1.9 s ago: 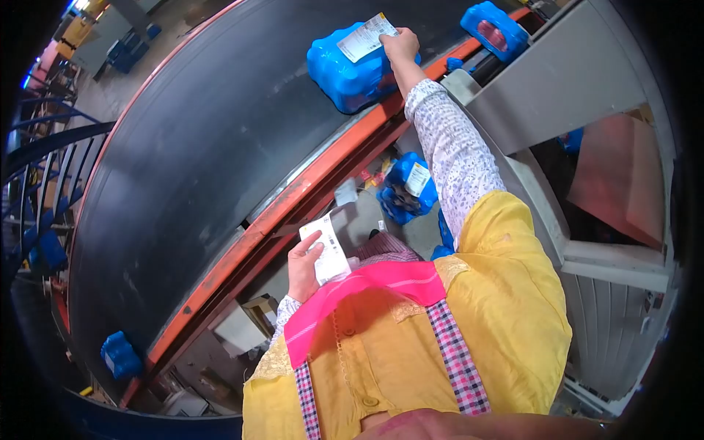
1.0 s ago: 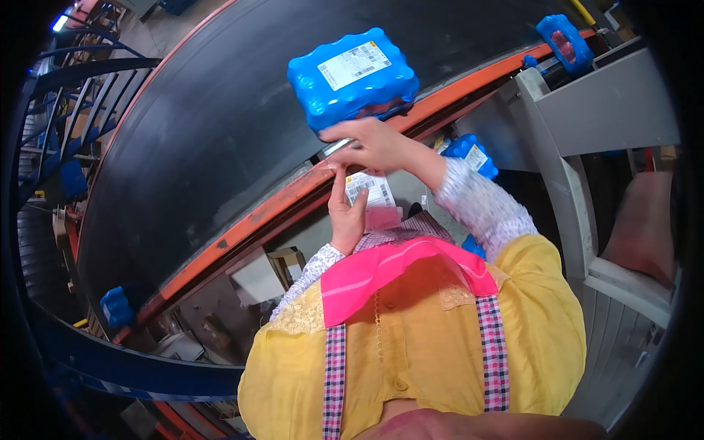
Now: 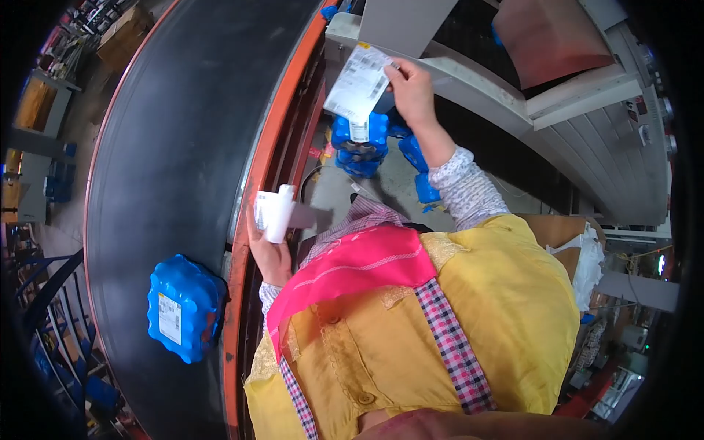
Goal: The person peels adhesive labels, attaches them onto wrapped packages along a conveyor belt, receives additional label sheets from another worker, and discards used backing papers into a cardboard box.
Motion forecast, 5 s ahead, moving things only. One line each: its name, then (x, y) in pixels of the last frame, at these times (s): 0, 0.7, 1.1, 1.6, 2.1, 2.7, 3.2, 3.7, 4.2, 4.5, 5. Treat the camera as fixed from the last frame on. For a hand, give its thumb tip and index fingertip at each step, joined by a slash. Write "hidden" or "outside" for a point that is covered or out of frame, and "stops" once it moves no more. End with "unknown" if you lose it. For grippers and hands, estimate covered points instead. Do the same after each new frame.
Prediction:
white shipping label: (359, 82) (356, 59) (358, 47) (364, 31) outside (270, 2) (255, 37) stops
white shipping label: hidden hidden hidden hidden hidden hidden (315, 164) (391, 50) (424, 37) (422, 39) (404, 28)
label strip with backing paper: (275, 213) (293, 171) (295, 144) (302, 132) (288, 134) (296, 131) (321, 163) (270, 132) (282, 145) (287, 105) (307, 110)
left hand: (273, 224)/(254, 205) (278, 162)/(270, 148) (279, 138)/(269, 122) (283, 126)/(272, 112) (270, 135)/(255, 127) (274, 130)/(261, 120) (304, 144)/(300, 128) (236, 159)/(228, 153) (281, 150)/(263, 135) (311, 147)/(289, 124) (315, 133)/(297, 112)
right hand: (387, 68)/(385, 62) (375, 48)/(374, 44) (374, 36)/(375, 33) (377, 20)/(380, 16) outside (238, 38)/(244, 15) (315, 129)/(309, 125) (410, 50)/(407, 47) (447, 38)/(443, 40) (438, 41)/(436, 39) (420, 32)/(420, 31)

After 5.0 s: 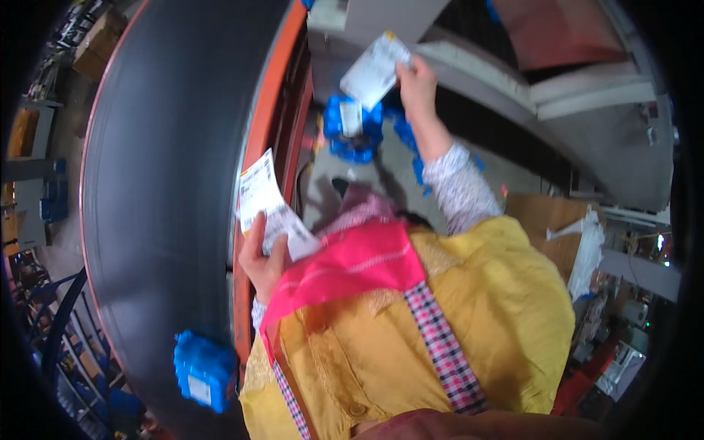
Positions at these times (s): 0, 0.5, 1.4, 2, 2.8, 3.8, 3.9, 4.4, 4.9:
white shipping label: (375, 69) (312, 62) (280, 31) outside (212, 170) stops
white shipping label: hidden hidden hidden hidden (274, 192) (351, 113) (351, 114) (349, 116) (371, 116)
label strip with backing paper: (269, 209) (258, 185) (259, 181) (240, 173) (293, 210) (321, 207) (321, 207) (325, 210) (332, 217)
left hand: (282, 237)/(259, 213) (285, 228)/(255, 193) (271, 197)/(242, 172) (258, 195)/(238, 180) (283, 199)/(231, 177) (319, 211)/(320, 212) (320, 211)/(322, 213) (324, 213)/(325, 213) (331, 220)/(332, 220)
right hand: (397, 65)/(397, 62) (335, 50)/(334, 41) (302, 20)/(305, 13) outside (279, 192)/(266, 182) (360, 121)/(369, 120) (358, 123)/(367, 123) (358, 120)/(363, 123) (377, 120)/(380, 123)

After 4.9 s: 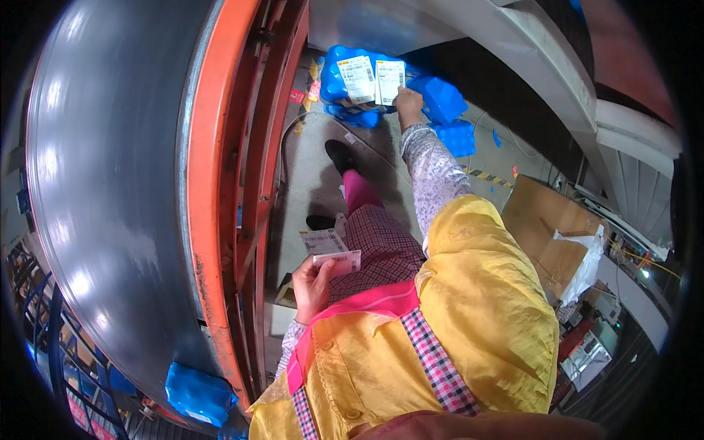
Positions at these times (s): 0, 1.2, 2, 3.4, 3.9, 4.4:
white shipping label: (389, 82) (353, 76) (367, 75) (101, 18) hidden hidden
white shipping label: hidden hidden hidden hidden (224, 117) (372, 173)
label strip with backing paper: (332, 254) (336, 255) (334, 251) (232, 281) (281, 141) (276, 153)
right hand: (397, 88)/(399, 92) (368, 83)/(372, 84) (384, 79)/(385, 82) unknown

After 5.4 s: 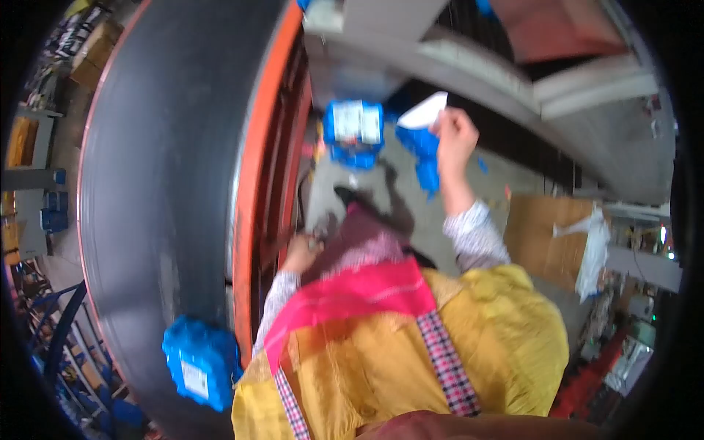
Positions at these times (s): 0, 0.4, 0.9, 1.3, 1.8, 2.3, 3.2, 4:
white shipping label: (424, 111) outside outside outside (156, 238) stops
folded strip of shipping labels: (355, 121) (355, 121) (355, 121) (355, 121) (355, 121) (355, 121) (341, 109) (372, 113)
left hand: (322, 246)/(314, 238) (310, 204)/(306, 187) (284, 156)/(285, 148) (285, 159)/(288, 151) (335, 235)/(336, 225) (359, 247)/(358, 239) (312, 141)/(313, 151) (307, 90)/(308, 95)
right hand: (443, 112)/(438, 113) outside outside outside (343, 136)/(344, 135) (373, 127)/(378, 129) (380, 130)/(378, 133) (407, 135)/(406, 136)

